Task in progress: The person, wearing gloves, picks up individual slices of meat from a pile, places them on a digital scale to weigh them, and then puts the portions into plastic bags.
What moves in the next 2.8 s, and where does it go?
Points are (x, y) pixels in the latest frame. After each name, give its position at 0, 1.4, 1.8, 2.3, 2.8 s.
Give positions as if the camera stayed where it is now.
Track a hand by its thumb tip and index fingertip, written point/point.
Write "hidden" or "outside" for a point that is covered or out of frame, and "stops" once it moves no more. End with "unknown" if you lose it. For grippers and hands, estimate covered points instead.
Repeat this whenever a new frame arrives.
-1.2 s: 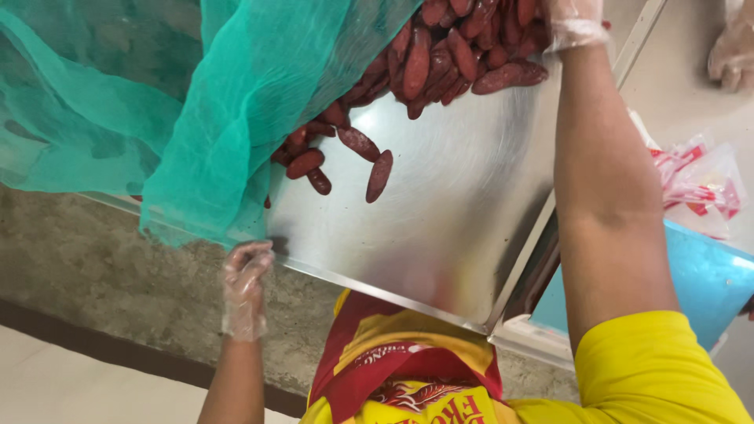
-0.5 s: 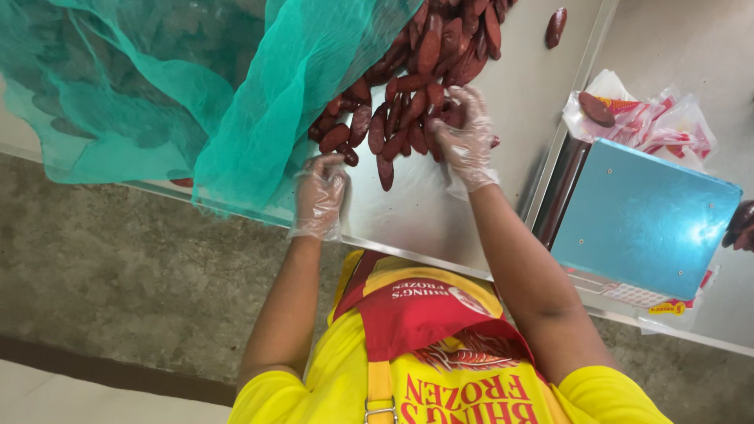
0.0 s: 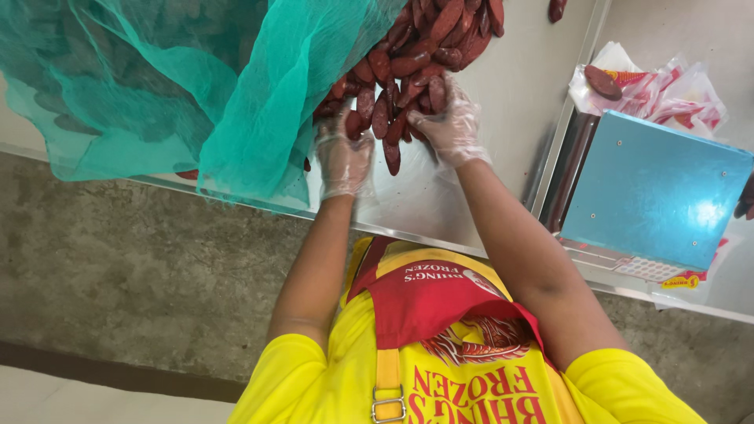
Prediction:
handful of red sausage slices: (425, 98) (575, 168) (567, 193) stops
handful of red sausage slices: (350, 117) (353, 102) (517, 140) (573, 218) (547, 206)
left hand: (372, 131)/(345, 98) (365, 101)/(357, 75) (540, 156)/(546, 129) (634, 204)/(646, 183) (477, 206)/(473, 197)
right hand: (410, 115)/(444, 70) (610, 181)/(619, 174) (685, 264)/(719, 248) (652, 310)/(664, 308) (669, 300)/(680, 296)

